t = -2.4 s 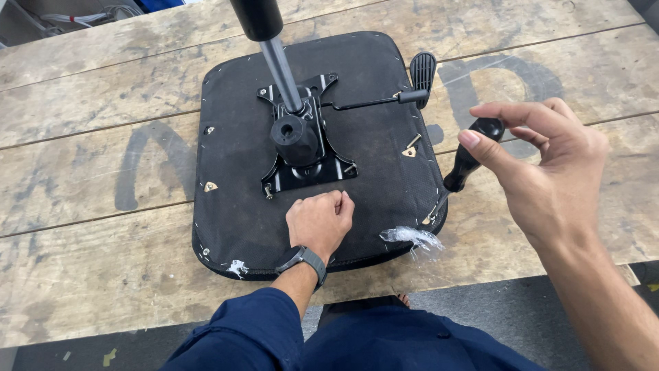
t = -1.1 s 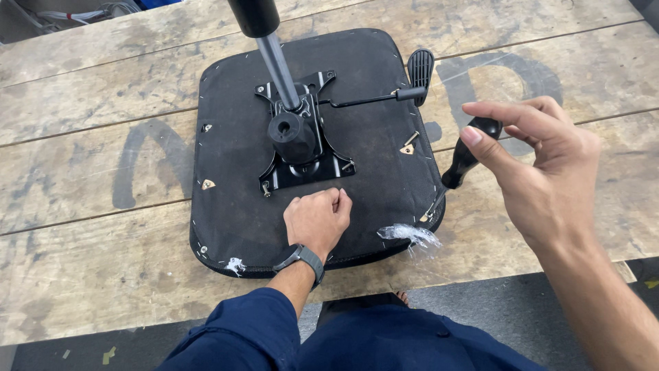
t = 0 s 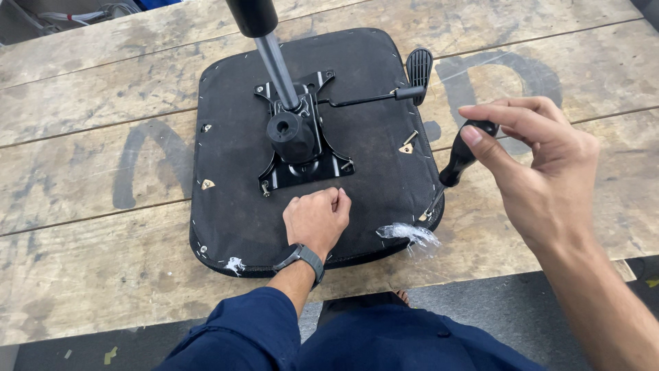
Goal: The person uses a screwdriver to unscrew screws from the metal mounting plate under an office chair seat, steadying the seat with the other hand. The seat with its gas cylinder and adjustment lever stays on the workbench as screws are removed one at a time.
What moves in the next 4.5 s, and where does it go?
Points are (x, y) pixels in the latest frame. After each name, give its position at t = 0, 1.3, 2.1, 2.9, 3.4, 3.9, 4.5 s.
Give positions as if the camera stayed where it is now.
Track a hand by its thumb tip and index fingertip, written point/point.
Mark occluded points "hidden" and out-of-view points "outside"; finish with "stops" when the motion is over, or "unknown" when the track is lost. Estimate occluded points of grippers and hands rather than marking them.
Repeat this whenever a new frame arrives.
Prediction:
black-handled screwdriver: (460, 160) (456, 162) (452, 162) (451, 158) (450, 158) (453, 162) (447, 161)
right hand: (464, 129)/(467, 110) (454, 146)/(462, 123) (451, 134)/(458, 121) (455, 132)/(463, 103) (455, 134)/(463, 109) (454, 138)/(467, 119) (441, 141)/(453, 117)

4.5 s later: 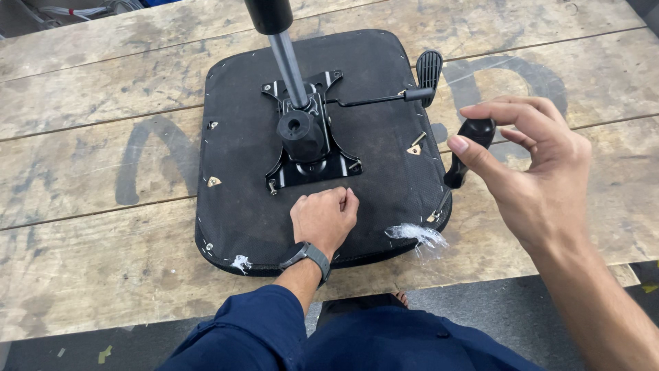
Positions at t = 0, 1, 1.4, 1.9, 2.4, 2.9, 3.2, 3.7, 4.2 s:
right hand: (456, 141)/(469, 118) (455, 141)/(470, 119) (462, 134)/(469, 116) (467, 133)/(481, 124) (461, 135)/(477, 117) (467, 133)/(471, 112) (470, 135)/(472, 113) (462, 138)/(471, 121) (462, 138)/(471, 118)

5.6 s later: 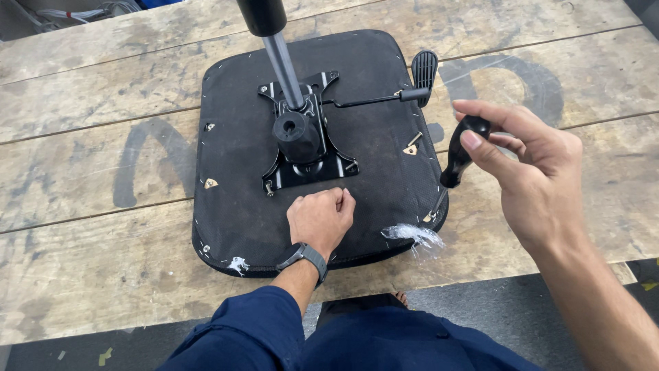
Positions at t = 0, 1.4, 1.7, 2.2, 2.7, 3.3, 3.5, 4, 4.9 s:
black-handled screwdriver: (458, 160) (459, 161) (463, 160) (461, 162) (461, 161) (465, 159) (459, 161) (460, 188) (476, 184)
right hand: (467, 138)/(461, 110) (462, 140)/(458, 117) (465, 131)/(463, 114) (460, 140)/(460, 118) (461, 138)/(461, 114) (473, 134)/(469, 110) (472, 136)/(458, 113) (476, 117)/(481, 175) (452, 146)/(482, 153)

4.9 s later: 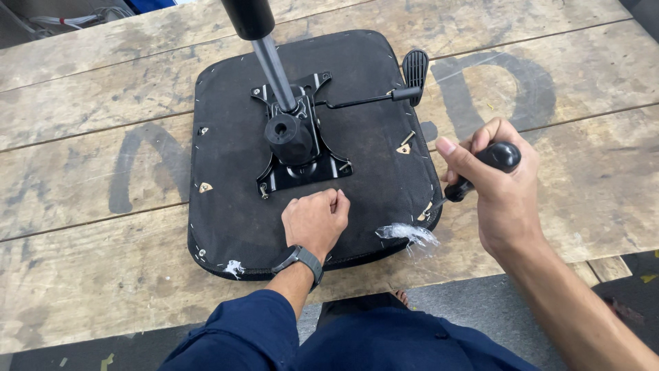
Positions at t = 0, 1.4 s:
black-handled screwdriver: (468, 182) (453, 180)
right hand: (444, 145)/(474, 151) (439, 130)/(454, 150)

